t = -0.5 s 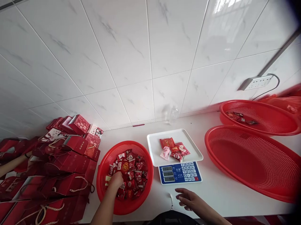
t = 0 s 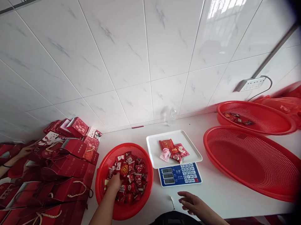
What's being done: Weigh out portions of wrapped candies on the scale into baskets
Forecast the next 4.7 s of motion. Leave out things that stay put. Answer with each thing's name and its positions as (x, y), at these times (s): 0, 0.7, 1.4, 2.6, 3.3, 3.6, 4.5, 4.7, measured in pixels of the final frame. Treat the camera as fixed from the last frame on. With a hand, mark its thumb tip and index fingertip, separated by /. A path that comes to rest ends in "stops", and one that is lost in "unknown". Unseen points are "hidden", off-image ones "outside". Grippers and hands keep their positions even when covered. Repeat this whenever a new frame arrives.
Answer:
dark red candy with white ends: (177, 157) (177, 157) (177, 157) (177, 157) (177, 157) (177, 157) (230, 152) (258, 163)
small pink and yellow candy: hidden (133, 169) (169, 150) (170, 151) (170, 151) (170, 151) (175, 156) (174, 154)
round red plastic basket: (124, 181) (124, 181) (124, 181) (129, 176) (127, 176) (126, 171) (141, 160) (141, 160)
left hand: (121, 182)/(121, 178) (132, 175)/(133, 167) (165, 152)/(166, 152) (155, 189)/(148, 174) (150, 193)/(147, 175) (149, 183)/(145, 170) (172, 161)/(167, 148) (170, 160)/(168, 148)
right hand: (180, 200)/(176, 195) (180, 198)/(176, 193) (181, 195)/(177, 188) (270, 197)/(247, 206) unknown

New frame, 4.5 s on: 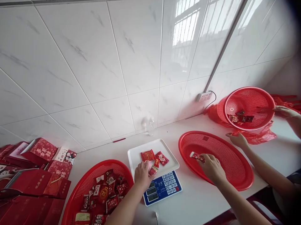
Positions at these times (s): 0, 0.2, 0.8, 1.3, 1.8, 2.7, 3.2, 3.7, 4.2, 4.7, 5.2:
red square packet with gold print: (148, 156) (148, 156) (148, 156) (148, 156) (148, 156) (148, 157) (190, 145) (201, 155) (213, 165) stops
dark red candy with white ends: (198, 157) (216, 164) (216, 164) (216, 164) (216, 164) (216, 164) hidden hidden hidden hidden hidden
small pink and yellow candy: (153, 171) (152, 169) (150, 170) (151, 167) (186, 165) hidden hidden hidden hidden hidden hidden
red and white patterned candy: hidden hidden hidden hidden hidden hidden hidden hidden (107, 198) (130, 165) (160, 165)
bunch of dark red candies: hidden hidden hidden hidden hidden hidden hidden hidden hidden (139, 171) (148, 162)
left hand: (153, 175)/(148, 161) (151, 173)/(149, 161) (146, 174)/(148, 166) (150, 173)/(151, 165) (150, 183)/(146, 169) unknown
right hand: (198, 159)/(199, 157) (177, 159)/(177, 155) (165, 158)/(161, 158) (189, 155)/(188, 149) (181, 155)/(178, 152) (151, 161)/(147, 156) (191, 143)/(191, 144) (185, 171)/(185, 163) (162, 182)/(159, 176) (159, 182)/(156, 178) (170, 183)/(165, 175)

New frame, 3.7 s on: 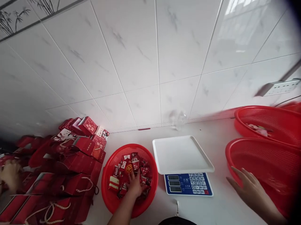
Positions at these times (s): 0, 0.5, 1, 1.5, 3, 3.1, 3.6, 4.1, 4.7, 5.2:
red square packet with gold print: (255, 163) (274, 182) stops
red and white patterned candy: hidden (133, 172) (157, 152) (189, 160) stops
bunch of dark red candies: hidden hidden (163, 160) (173, 154) (175, 156) stops
dark red candy with white lettering: hidden hidden hidden hidden hidden hidden hidden (146, 165) (186, 164) (186, 159)
left hand: (145, 186)/(139, 169) (137, 174)/(136, 170) (164, 153)/(159, 152) (180, 147)/(174, 144) unknown
right hand: (221, 175)/(223, 167) (189, 177)/(185, 170) (187, 176)/(182, 171) (199, 182)/(193, 172) (192, 186)/(187, 180) (192, 186)/(187, 181) (192, 191)/(187, 185) (197, 191)/(190, 183) (198, 184)/(191, 177) (186, 176)/(177, 165)

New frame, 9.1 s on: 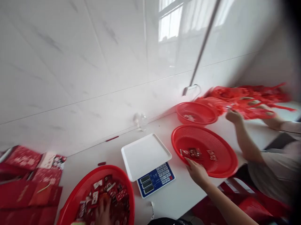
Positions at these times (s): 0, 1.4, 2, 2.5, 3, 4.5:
left hand: (108, 218)/(109, 198) outside/(107, 213) unknown
right hand: (186, 164)/(183, 158) (164, 175)/(162, 174) (145, 216)/(137, 207) (132, 210)/(124, 203) (131, 206)/(124, 199) (154, 150)/(152, 150)

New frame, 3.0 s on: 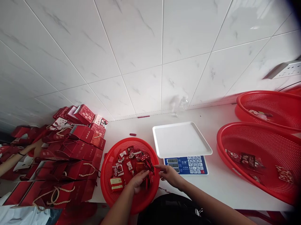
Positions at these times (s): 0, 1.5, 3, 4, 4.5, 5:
red and orange candy: hidden (190, 139) (189, 137) (183, 141) stops
small red candy: hidden (165, 135) (157, 165) (165, 169) hidden hidden
left hand: (151, 173)/(151, 172) (168, 135)/(167, 135) (159, 164)/(155, 159) (161, 166)/(160, 167) (148, 171)/(149, 174) (131, 167)/(130, 160)
right hand: (159, 174)/(152, 166) (196, 138)/(191, 137) (191, 144)/(184, 135) (189, 147)/(188, 153) (167, 175)/(163, 172) (174, 177)/(170, 175)

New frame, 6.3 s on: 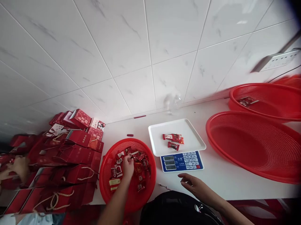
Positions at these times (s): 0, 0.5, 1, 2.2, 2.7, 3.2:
red packet with gold circle: hidden (138, 165) (165, 143) (169, 143) stops
left hand: (133, 157)/(131, 156) (137, 165)/(135, 159) (161, 143)/(157, 134) (141, 167)/(139, 163) (144, 180)/(141, 166) unknown
right hand: (180, 181)/(177, 177) (176, 180)/(172, 176) (181, 179)/(176, 173) (168, 133)/(167, 128) (189, 146)/(185, 145) (190, 164)/(185, 161)

